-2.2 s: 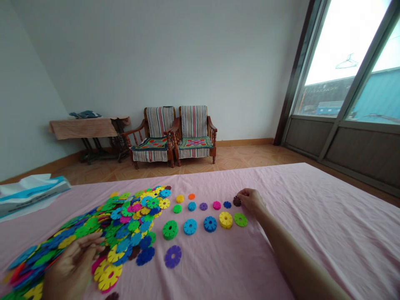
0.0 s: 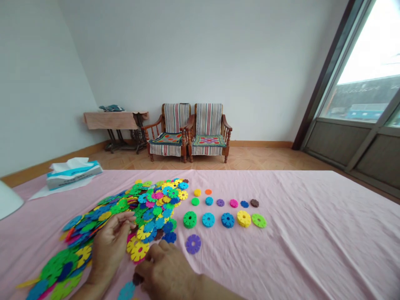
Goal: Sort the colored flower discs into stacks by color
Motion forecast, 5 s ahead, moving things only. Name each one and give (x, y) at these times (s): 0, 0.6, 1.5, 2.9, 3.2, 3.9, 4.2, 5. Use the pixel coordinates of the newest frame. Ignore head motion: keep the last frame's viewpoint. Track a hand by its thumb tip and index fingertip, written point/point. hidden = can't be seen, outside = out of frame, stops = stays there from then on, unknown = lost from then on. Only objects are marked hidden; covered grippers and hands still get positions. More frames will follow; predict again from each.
small brown flower disc: (138, 277) (144, 283) (257, 195) (255, 201) stops
right hand: (140, 291)/(139, 279) (145, 287)/(150, 280) (257, 192)/(256, 192) (257, 197)/(255, 197) (257, 196)/(256, 198) (255, 195)/(258, 193) (248, 193)/(249, 190) (193, 243)/(188, 248)

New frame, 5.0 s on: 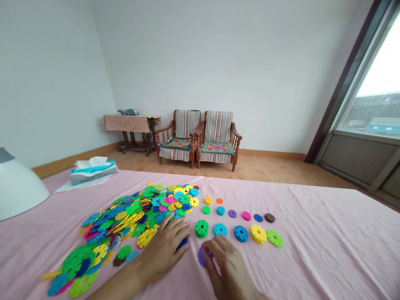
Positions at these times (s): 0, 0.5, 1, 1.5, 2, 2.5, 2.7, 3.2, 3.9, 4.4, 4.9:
large light blue flower disc: hidden hidden hidden hidden hidden hidden (183, 233) (196, 257) (219, 230) stops
left hand: (187, 244)/(195, 234) (183, 214)/(188, 212) (200, 198)/(200, 191) (172, 214)/(176, 215) (201, 208)/(201, 200) (175, 213)/(176, 218) (186, 224)/(185, 240) (200, 245)/(199, 232) (171, 221)/(173, 217) (156, 212)/(158, 210) (156, 212)/(158, 210)
right hand: (208, 253)/(202, 257) (208, 251)/(202, 252) (211, 248)/(204, 248) (210, 250)/(203, 252) (210, 251)/(203, 256) (209, 252)/(202, 254) (208, 254)/(201, 253) (202, 272)/(196, 247) (219, 236)/(218, 224) (221, 232)/(221, 228) (221, 236)/(218, 219)

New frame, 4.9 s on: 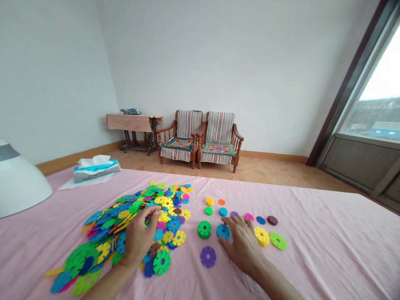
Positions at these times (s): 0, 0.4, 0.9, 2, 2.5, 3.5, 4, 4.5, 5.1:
large yellow flower disc: (179, 238) (179, 238) (179, 238) (174, 243) (238, 229) (261, 233) stops
right hand: (224, 238)/(221, 221) (220, 233)/(217, 222) (183, 249)/(181, 241) (169, 254)/(176, 237) (240, 236)/(237, 225) (265, 238)/(260, 230) (261, 243)/(256, 228) (236, 243)/(229, 232) (173, 248)/(169, 235)

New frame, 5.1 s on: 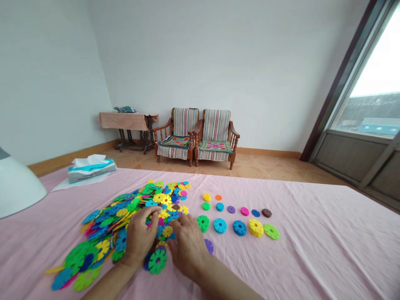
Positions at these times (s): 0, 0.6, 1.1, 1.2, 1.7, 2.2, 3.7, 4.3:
small yellow flower disc: (168, 232) (173, 228) (178, 225) (192, 205) (205, 194) (206, 196) stops
right hand: (172, 243)/(168, 231) (173, 239)/(166, 236) (180, 232)/(176, 221) (191, 212)/(190, 203) (202, 195)/(205, 192) (207, 197)/(206, 191) (203, 203)/(204, 198) (210, 200)/(204, 195)

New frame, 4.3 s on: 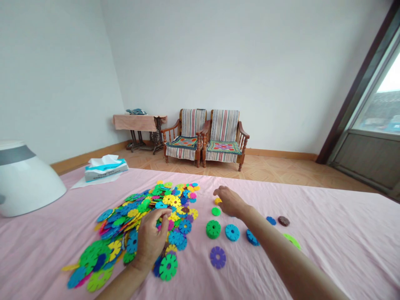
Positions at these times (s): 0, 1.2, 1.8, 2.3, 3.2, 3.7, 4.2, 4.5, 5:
small blue flower disc: (174, 238) (173, 239) (183, 230) (231, 205) (231, 210) (231, 210) (231, 210) (231, 210) hidden
small blue flower disc: (181, 242) (181, 242) (181, 242) (181, 242) (181, 242) (181, 242) (177, 240) (178, 240) (208, 210)
right hand: (220, 203)/(214, 198) (174, 250)/(171, 238) (183, 237)/(179, 227) (231, 208)/(229, 204) (233, 214)/(230, 208) (215, 231)/(208, 227) (184, 250)/(176, 240) (185, 248)/(178, 238) (208, 216)/(207, 209)

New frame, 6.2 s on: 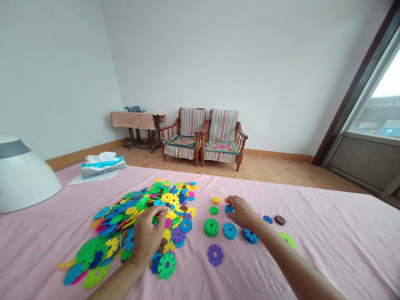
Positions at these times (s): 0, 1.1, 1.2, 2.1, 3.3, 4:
large purple flower disc: (178, 235) (178, 235) (176, 235) (181, 248) (188, 288) (216, 253)
right hand: (232, 214)/(226, 203) (188, 257)/(181, 245) (184, 253)/(176, 242) (193, 263)/(184, 255) outside/(190, 282) (226, 245)/(223, 253)

